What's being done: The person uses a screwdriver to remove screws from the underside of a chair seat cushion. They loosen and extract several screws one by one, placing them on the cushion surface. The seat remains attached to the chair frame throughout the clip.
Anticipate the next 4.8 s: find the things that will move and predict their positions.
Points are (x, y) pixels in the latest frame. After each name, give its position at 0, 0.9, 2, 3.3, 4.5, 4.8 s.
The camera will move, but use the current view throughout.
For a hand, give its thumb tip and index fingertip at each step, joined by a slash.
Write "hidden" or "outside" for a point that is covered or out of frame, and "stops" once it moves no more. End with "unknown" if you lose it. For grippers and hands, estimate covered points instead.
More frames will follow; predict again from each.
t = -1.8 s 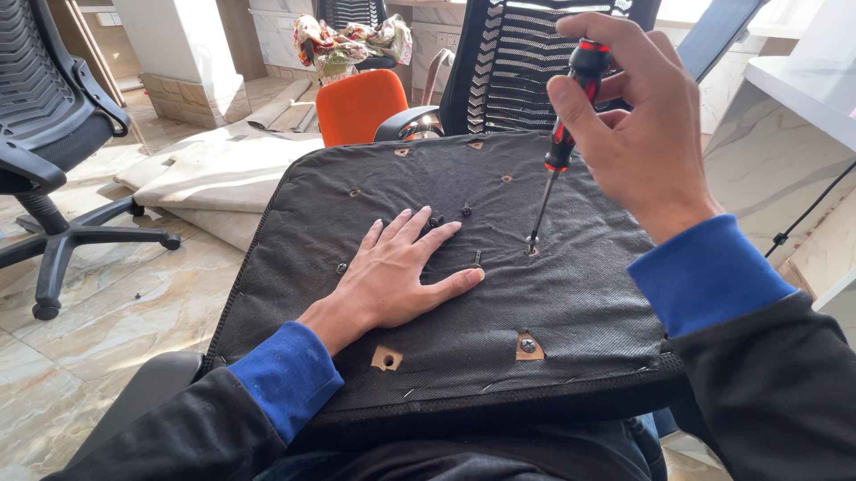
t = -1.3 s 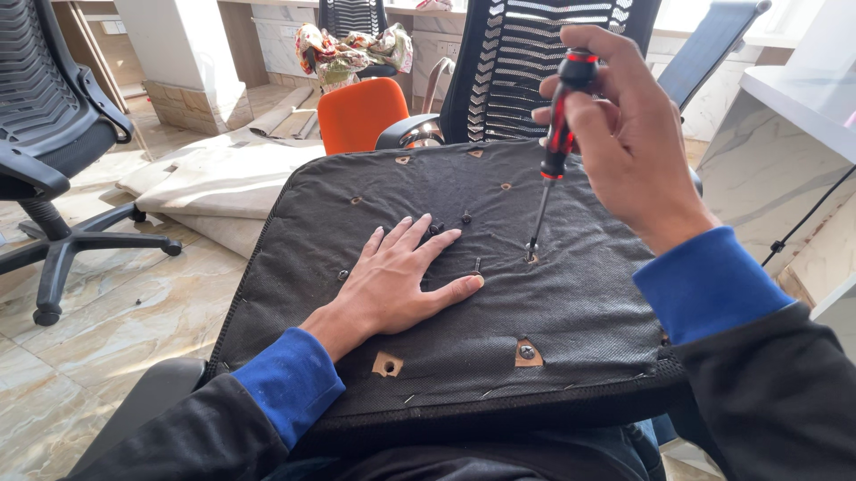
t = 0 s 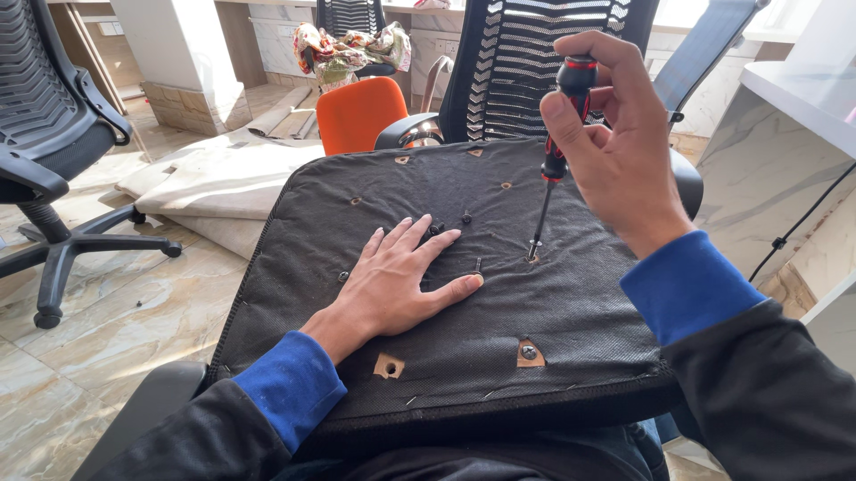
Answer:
red and black screwdriver: (558, 152) (618, 171) (554, 221) (568, 240) (548, 237) (554, 234)
short black screw: (534, 250) (490, 246) stops
left hand: (477, 288)/(452, 233) (477, 288)/(453, 233) (477, 288)/(447, 229) (527, 345)/(538, 333) (507, 331)/(492, 262) (507, 331)/(490, 270)
right hand: (555, 99)/(565, 48) (632, 91)/(615, 78) (524, 243)/(540, 223) (645, 133)/(554, 190) (604, 160)/(530, 178) (619, 149)/(533, 188)

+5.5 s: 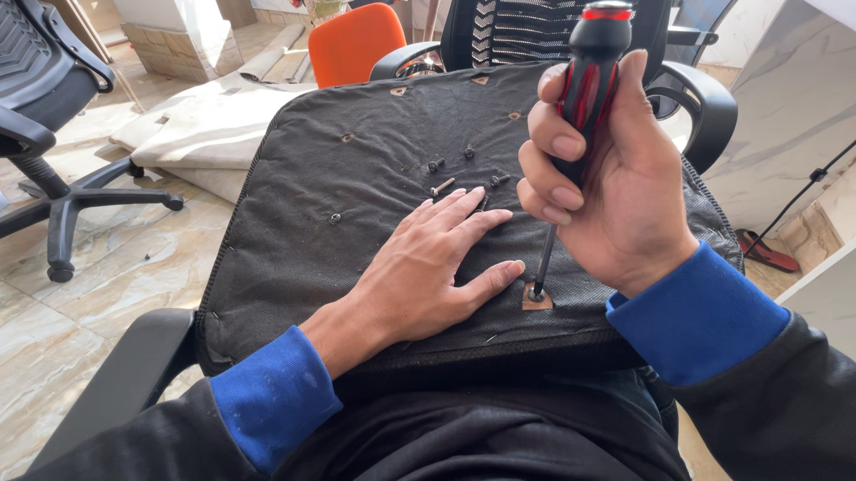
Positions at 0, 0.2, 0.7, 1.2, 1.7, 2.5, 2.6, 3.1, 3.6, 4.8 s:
right hand: (661, 39)/(545, 90) (672, 43)/(556, 95) (666, 44)/(564, 95) (666, 46)/(556, 93) (653, 44)/(551, 99) (644, 41)/(526, 83) (649, 39)/(523, 83) (643, 53)/(548, 116) (655, 51)/(557, 112) (621, 49)/(544, 105)

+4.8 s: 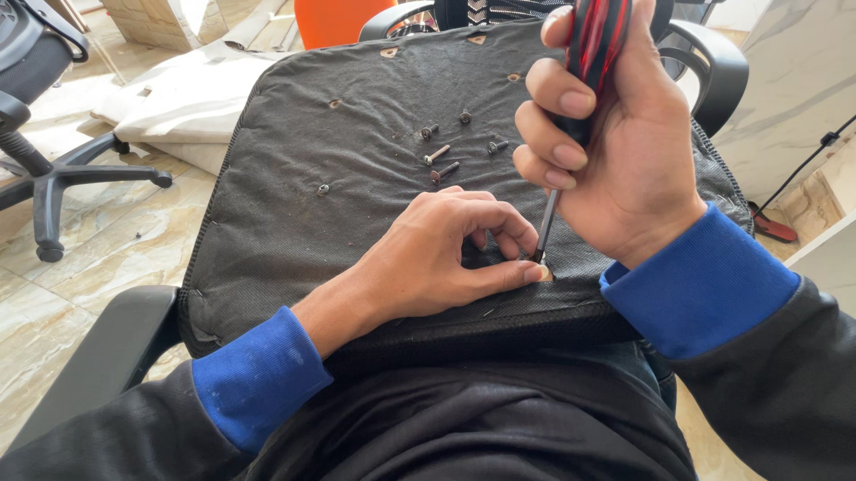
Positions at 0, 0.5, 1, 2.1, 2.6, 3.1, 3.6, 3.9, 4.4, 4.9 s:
red and black screwdriver: (575, 126) (571, 119) (579, 122) (554, 117) stops
left hand: (538, 279)/(528, 246) (494, 209)/(470, 131) (512, 222)/(475, 150) unknown
right hand: outside/(560, 55) outside/(557, 44) outside/(571, 68) (621, 43)/(522, 94) (621, 52)/(527, 90) (624, 52)/(528, 101) (632, 47)/(519, 98) (619, 48)/(520, 97) (635, 45)/(530, 97) (629, 56)/(532, 91)

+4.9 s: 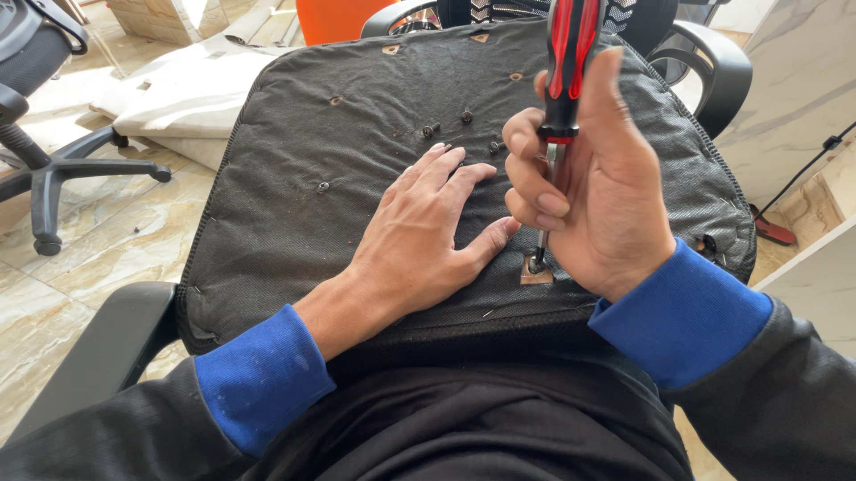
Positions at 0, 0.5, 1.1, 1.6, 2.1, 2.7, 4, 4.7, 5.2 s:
red and black screwdriver: (560, 118) (571, 118) (604, 105) (619, 112) (602, 113) (585, 125) (599, 134) (599, 132) (564, 125)
left hand: (511, 228)/(483, 166) (510, 228)/(485, 165) (533, 284)/(540, 256) (547, 291)/(547, 250) (543, 290)/(532, 244) (541, 284)/(534, 254) (541, 280)/(537, 258) (539, 282)/(536, 255) (551, 269)/(531, 254)
right hand: (633, 59)/(535, 94) (638, 50)/(538, 95) (677, 44)/(581, 54) (681, 43)/(600, 59) (685, 34)/(591, 67) (676, 24)/(559, 91) (716, 40)/(586, 144) (719, 36)/(589, 134) (639, 46)/(546, 92)

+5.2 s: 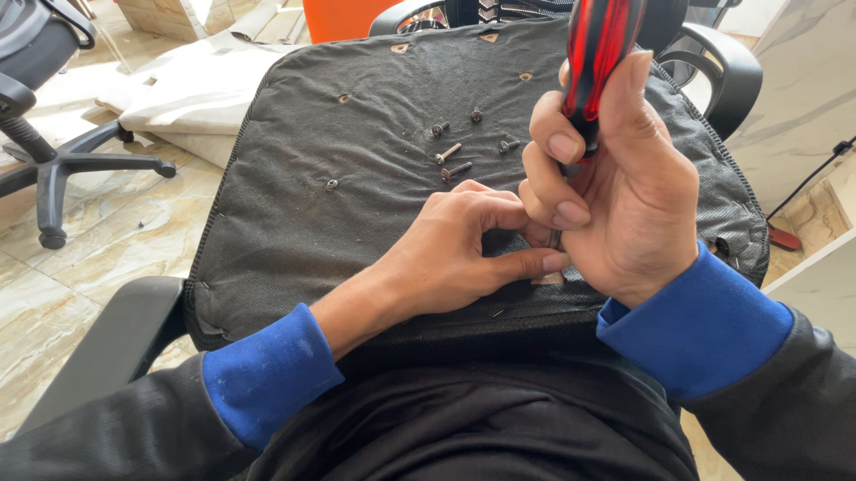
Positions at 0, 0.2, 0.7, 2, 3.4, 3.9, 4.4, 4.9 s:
red and black screwdriver: (580, 126) (599, 129) (581, 117) (587, 134) (588, 131) (574, 119) (586, 132) (587, 132)
dark round-headed screw: (552, 250) (554, 251) (551, 252) (543, 267) stops
left hand: (562, 270)/(542, 254) (566, 271)/(547, 254) (564, 274)/(539, 254) (527, 287)/(530, 261) (534, 283)/(543, 248) (534, 283)/(541, 249) (482, 220)/(520, 180) (529, 289)/(538, 252)
right hand: (659, 48)/(562, 92) (687, 33)/(573, 108) (667, 54)/(564, 91) (674, 42)/(564, 99) (672, 39)/(563, 115) (668, 43)/(558, 91) (668, 40)/(554, 95) (695, 35)/(566, 107)

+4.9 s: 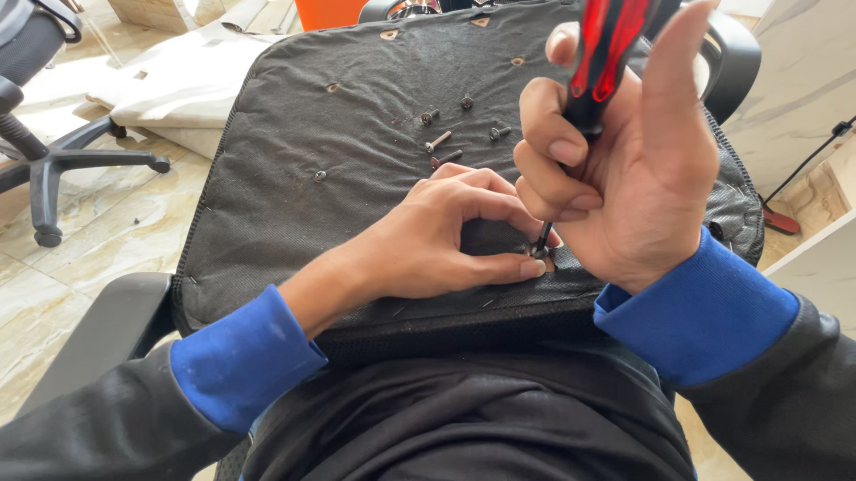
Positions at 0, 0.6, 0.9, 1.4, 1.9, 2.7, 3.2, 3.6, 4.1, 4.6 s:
red and black screwdriver: (582, 114) (599, 109) (659, 91) (637, 114) (636, 116) (633, 120) (626, 123) (626, 123) (655, 104) (667, 114)
dark round-headed screw: (538, 253) (540, 250) (540, 247) (547, 248) (549, 244) (545, 241) (558, 258) (528, 229) (479, 150) (556, 127)
left hand: (526, 278)/(534, 240) (540, 274)/(537, 236) (550, 270)/(539, 242) (555, 272)/(570, 246) (566, 264)/(565, 247) (572, 271)/(553, 243) (554, 271)/(564, 249) (568, 244)/(511, 233) (494, 161)/(500, 132) (563, 137)/(559, 117)
right hand: (694, 7)/(560, 89) (711, 1)/(595, 102) (737, 4)/(661, 47) (703, 60)/(640, 72) (695, 57)/(639, 73) (686, 56)/(637, 78) (679, 56)/(630, 82) (675, 53)/(626, 80) (688, 42)/(640, 53) (694, 51)/(650, 68)

